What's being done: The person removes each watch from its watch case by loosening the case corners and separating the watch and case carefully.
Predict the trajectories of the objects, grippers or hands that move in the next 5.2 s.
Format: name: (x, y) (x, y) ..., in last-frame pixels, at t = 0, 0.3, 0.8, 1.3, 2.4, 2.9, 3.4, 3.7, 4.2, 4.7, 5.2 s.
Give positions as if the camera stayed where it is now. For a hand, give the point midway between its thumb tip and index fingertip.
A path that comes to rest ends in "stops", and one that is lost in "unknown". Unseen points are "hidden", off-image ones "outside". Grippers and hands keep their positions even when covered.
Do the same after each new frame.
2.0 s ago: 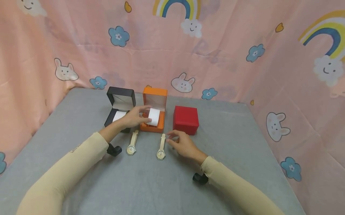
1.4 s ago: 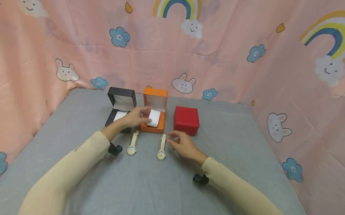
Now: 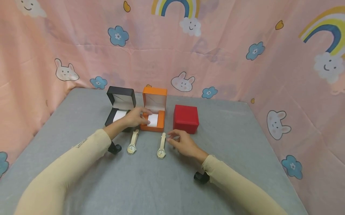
left hand: (156, 119) (157, 119) (158, 115) (165, 111) (184, 110) (185, 110) (189, 112) stops
right hand: (172, 137) (174, 135) (178, 131) (186, 124) (205, 114) (207, 116) (204, 117) (201, 119) (198, 119) stops

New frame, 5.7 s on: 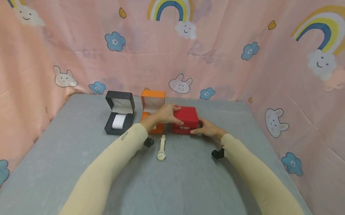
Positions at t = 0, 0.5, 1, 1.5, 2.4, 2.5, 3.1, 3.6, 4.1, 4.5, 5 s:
left hand: (187, 115) (188, 113) (188, 110) (188, 107) (185, 96) (185, 97) (184, 97) (182, 96) (181, 102) (180, 106) (181, 113)

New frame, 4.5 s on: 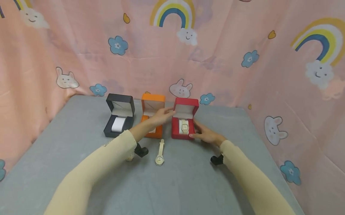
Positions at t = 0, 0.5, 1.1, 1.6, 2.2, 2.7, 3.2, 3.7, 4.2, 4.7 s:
cream square-faced watch: (185, 128) (185, 128) (185, 128) (185, 128) (185, 128) (185, 126) (186, 125) (184, 121) (186, 120) (187, 124)
white watch cushion: (182, 127) (182, 127) (182, 127) (182, 127) (183, 126) (183, 124) (184, 123) (182, 120) (183, 119) (185, 124)
left hand: (179, 110) (181, 117) (186, 125) (187, 125) (187, 126) (187, 124) (187, 122) (185, 119) (187, 118) (188, 122)

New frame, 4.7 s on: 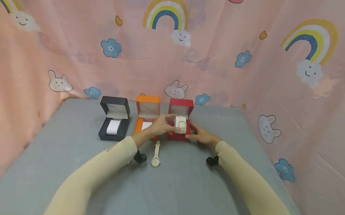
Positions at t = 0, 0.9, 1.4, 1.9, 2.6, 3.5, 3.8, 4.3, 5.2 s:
cream square-faced watch: (182, 125) (181, 125) (179, 126) (181, 124) (183, 127) (183, 130) stops
white watch cushion: (180, 124) (179, 126) (177, 127) (178, 125) (180, 128) (179, 130) stops
right hand: (191, 127) (191, 127) (192, 126) (196, 121) (183, 126) (182, 128) (181, 129) stops

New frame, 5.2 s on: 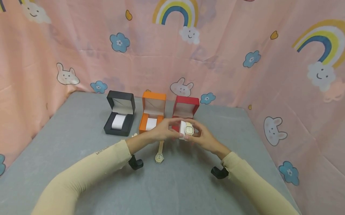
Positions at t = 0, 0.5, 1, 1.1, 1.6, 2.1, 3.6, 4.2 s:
cream square-faced watch: (189, 130) (189, 131) (191, 131) (191, 131) (192, 130) (192, 132) (202, 135) (204, 137)
right hand: (188, 129) (188, 130) (190, 130) (190, 129) (191, 128) (192, 129) (204, 128) (206, 131)

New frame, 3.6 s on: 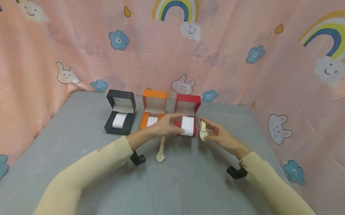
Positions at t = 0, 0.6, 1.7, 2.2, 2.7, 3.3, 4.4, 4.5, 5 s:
cream square-faced watch: (204, 134) (206, 136) (213, 143) (213, 147) (212, 153) (211, 158) stops
white watch cushion: (187, 126) (187, 128) (191, 131) (192, 133) (191, 136) (190, 138) stops
left hand: (190, 122) (190, 125) (193, 128) (194, 130) (194, 133) (192, 135) stops
right hand: (205, 127) (207, 130) (214, 136) (214, 141) (213, 147) (213, 152) stops

